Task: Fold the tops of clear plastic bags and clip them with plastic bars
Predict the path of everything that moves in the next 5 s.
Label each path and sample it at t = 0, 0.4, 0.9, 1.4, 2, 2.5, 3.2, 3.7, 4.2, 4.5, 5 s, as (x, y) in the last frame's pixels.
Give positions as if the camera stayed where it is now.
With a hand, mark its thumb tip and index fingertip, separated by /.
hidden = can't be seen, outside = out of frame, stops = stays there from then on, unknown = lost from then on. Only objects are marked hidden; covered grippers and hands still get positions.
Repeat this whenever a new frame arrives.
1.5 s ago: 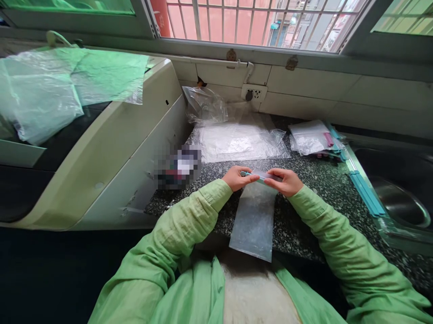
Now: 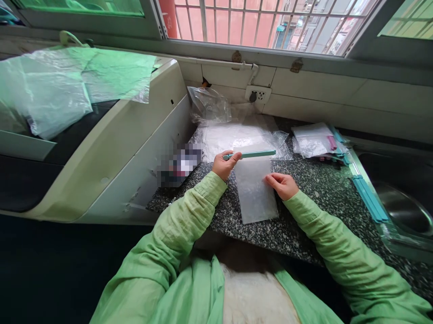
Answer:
clear plastic bag: (255, 184) (254, 181) (254, 182) (251, 175) (250, 173) (245, 167) (252, 181) (252, 206) (249, 206) (254, 189) (305, 143)
teal plastic clip bar: (250, 155) (247, 153) (247, 153) (241, 147) (239, 146) (231, 140) (246, 152) (261, 173) (259, 175) (267, 161) (335, 125)
left hand: (244, 152)/(237, 158) (242, 150)/(236, 157) (242, 152)/(234, 156) (233, 145)/(230, 153) (231, 145)/(226, 151) (223, 140)/(220, 149) (236, 148)/(235, 157) (256, 168)/(248, 169) (257, 170)/(248, 172) (260, 178)/(253, 179) (281, 156)/(277, 157)
right hand: (264, 177)/(262, 183) (264, 177)/(262, 183) (264, 176)/(263, 183) (265, 178)/(264, 185) (266, 179)/(266, 186) (269, 182)/(271, 188) (268, 180)/(268, 182) (272, 177)/(273, 175) (269, 181)/(268, 178) (280, 171)/(278, 168) (337, 141)/(337, 143)

